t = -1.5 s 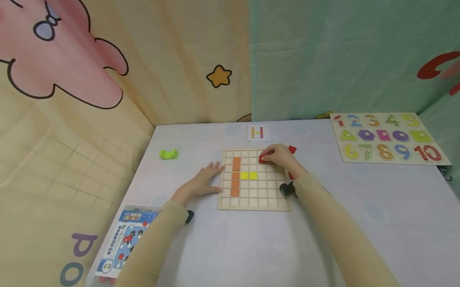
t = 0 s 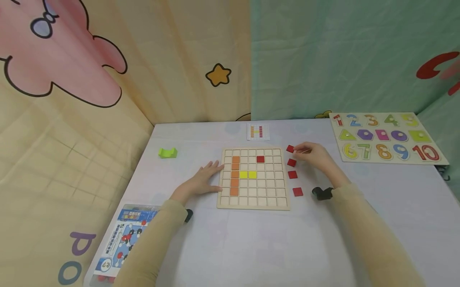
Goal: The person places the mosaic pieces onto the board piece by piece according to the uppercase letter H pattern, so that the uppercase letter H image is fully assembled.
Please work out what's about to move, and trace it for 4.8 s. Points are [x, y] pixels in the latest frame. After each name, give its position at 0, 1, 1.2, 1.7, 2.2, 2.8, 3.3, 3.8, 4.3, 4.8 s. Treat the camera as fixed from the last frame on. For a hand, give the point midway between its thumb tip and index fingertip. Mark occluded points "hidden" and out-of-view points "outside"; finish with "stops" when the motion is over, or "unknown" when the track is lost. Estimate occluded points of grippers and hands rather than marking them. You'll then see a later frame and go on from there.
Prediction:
red square mosaic tile: [292, 163] [291, 163] [291, 162] [292, 161] [288, 158] [261, 161] [260, 167] stops
right hand: [293, 153] [292, 160] [291, 161] [291, 164] [288, 159] [262, 161] [260, 166] [265, 160] [290, 163] [292, 170]

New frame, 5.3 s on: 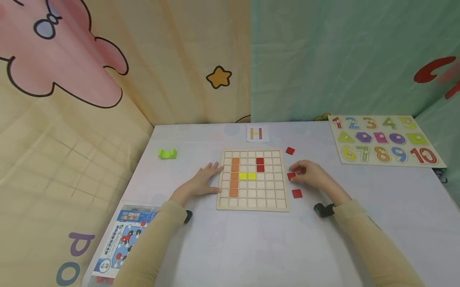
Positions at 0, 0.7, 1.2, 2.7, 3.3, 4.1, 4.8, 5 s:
red square mosaic tile: [291, 175] [292, 176] [292, 176] [261, 176] stops
right hand: [290, 175] [290, 177] [289, 177] [260, 173] [259, 175] [288, 181] [297, 190] [295, 191]

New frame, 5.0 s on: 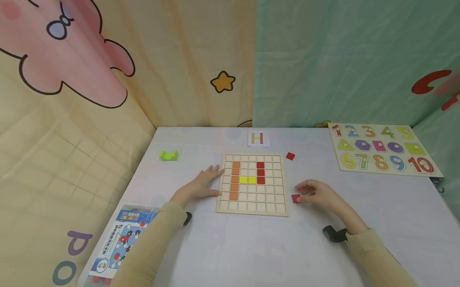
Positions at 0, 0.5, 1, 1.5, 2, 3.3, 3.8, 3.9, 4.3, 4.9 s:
red square mosaic tile: [296, 199] [296, 197] [296, 197] [297, 198] [279, 188] [262, 188] stops
right hand: [295, 195] [293, 199] [293, 201] [292, 201] [276, 188] [260, 188] [260, 189] [261, 189] [265, 180] [292, 149]

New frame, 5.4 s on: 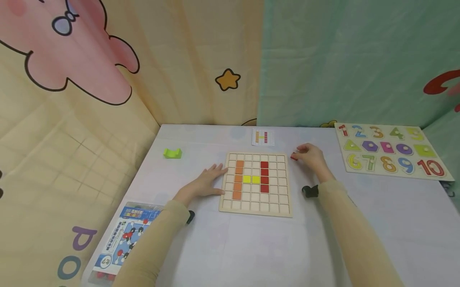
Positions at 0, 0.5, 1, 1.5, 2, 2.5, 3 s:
red square mosaic tile: [295, 156] [296, 155] [296, 155] [288, 158] [269, 184] [265, 195] [265, 197]
right hand: [295, 152] [295, 156] [295, 157] [290, 159] [271, 183] [266, 195] [265, 197]

